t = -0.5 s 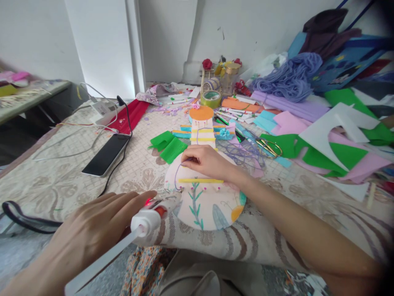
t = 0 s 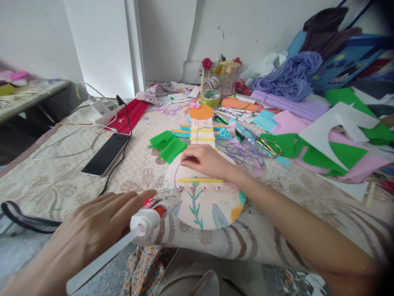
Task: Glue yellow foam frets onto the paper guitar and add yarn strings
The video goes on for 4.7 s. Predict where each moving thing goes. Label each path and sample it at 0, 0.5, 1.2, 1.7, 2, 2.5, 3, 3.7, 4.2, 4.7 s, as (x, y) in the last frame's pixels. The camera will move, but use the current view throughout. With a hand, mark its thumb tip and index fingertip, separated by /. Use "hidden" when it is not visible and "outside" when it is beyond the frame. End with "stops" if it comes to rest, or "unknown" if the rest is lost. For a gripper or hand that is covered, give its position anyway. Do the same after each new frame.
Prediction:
white hot glue gun: (151, 216) (148, 222) (130, 207) (103, 181) (116, 194) (106, 170) (131, 127) (139, 129) stops
purple yarn strand: (180, 164) (180, 164) (180, 164) (180, 164) (181, 164) (180, 165) (181, 164) (174, 171) (186, 187) (191, 175)
left hand: (134, 239)/(147, 211) (134, 225)/(155, 195) (127, 222)/(138, 199) (110, 197)/(125, 191) (122, 208)/(131, 207) (122, 181)/(119, 198) (140, 133)/(140, 137) (156, 173)/(156, 162) (177, 201)/(181, 200) (176, 206)/(183, 199)
right hand: (182, 163)/(184, 167) (182, 163)/(184, 167) (182, 163)/(185, 167) (182, 163)/(184, 168) (183, 163)/(184, 167) (182, 163)/(184, 167) (184, 163)/(184, 167) (177, 170)/(177, 174) (185, 190)/(188, 193) (191, 177)/(194, 178)

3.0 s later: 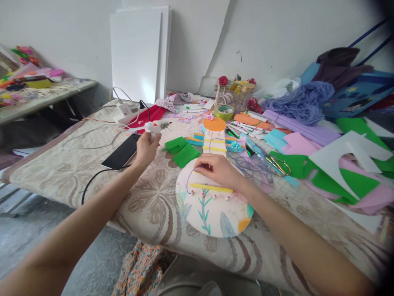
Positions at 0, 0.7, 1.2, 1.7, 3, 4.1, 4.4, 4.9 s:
purple yarn strand: (194, 169) (190, 175) (199, 191) (204, 181) (206, 179) (207, 181) (207, 180) (206, 174)
left hand: (159, 136)/(157, 140) (172, 175)/(173, 164) (188, 204)/(193, 203) (187, 209)/(194, 203) (185, 207)/(191, 199) (193, 220)/(190, 223) (195, 222)/(193, 223) (196, 221)/(194, 222)
right hand: (197, 169)/(197, 173) (193, 174)/(192, 178) (199, 194)/(201, 198) (204, 183)/(206, 185) (207, 182)/(209, 185) (208, 183)/(211, 187) (208, 181)/(212, 185) (206, 175)/(209, 178)

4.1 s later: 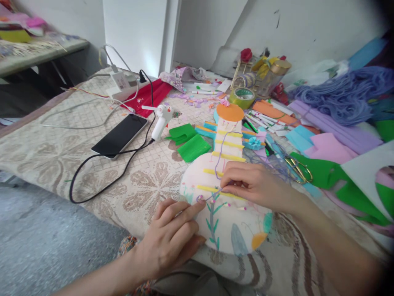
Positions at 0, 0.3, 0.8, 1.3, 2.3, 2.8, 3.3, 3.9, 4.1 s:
purple yarn strand: (220, 185) (219, 184) (219, 177) (215, 172) (210, 172) stops
left hand: (199, 231)/(196, 234) (202, 235)/(199, 234) (204, 234)/(200, 233) (203, 232)/(201, 232) (206, 237)/(206, 226) (205, 237)/(207, 226) (184, 208)/(191, 211) (190, 199)/(194, 196) (190, 197)/(194, 195)
right hand: (222, 188)/(224, 193) (222, 185)/(225, 191) (220, 177)/(222, 181) (216, 172)/(217, 174) (211, 172)/(212, 175) stops

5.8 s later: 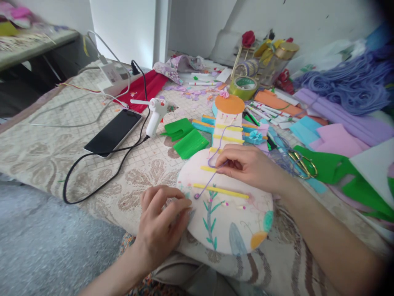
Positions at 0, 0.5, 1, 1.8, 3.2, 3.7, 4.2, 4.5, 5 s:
purple yarn strand: (216, 170) (216, 170) (217, 169) (215, 166) (212, 161) stops
left hand: (184, 206)/(191, 205) (189, 211)/(200, 204) (183, 208)/(189, 210) (187, 198)/(190, 201) (188, 206)/(189, 211) (192, 203)/(184, 209) (190, 200)/(182, 194) stops
right hand: (217, 169)/(218, 170) (217, 169)/(218, 170) (217, 169)/(218, 171) (217, 165)/(217, 167) (215, 160)/(214, 161) stops

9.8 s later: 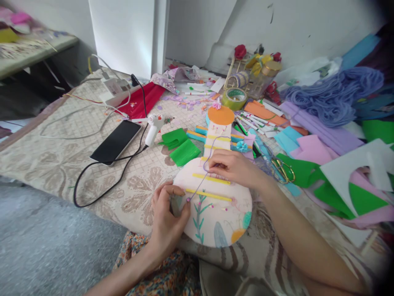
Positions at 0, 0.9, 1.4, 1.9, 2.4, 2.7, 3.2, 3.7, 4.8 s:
left hand: (183, 203)/(181, 196) (181, 202)/(181, 195) (182, 202)/(181, 195) (186, 202)/(182, 199) (186, 199)/(189, 196) (185, 198)/(191, 198) (168, 190)/(163, 191) (165, 193)/(167, 194) (168, 185)/(170, 191)

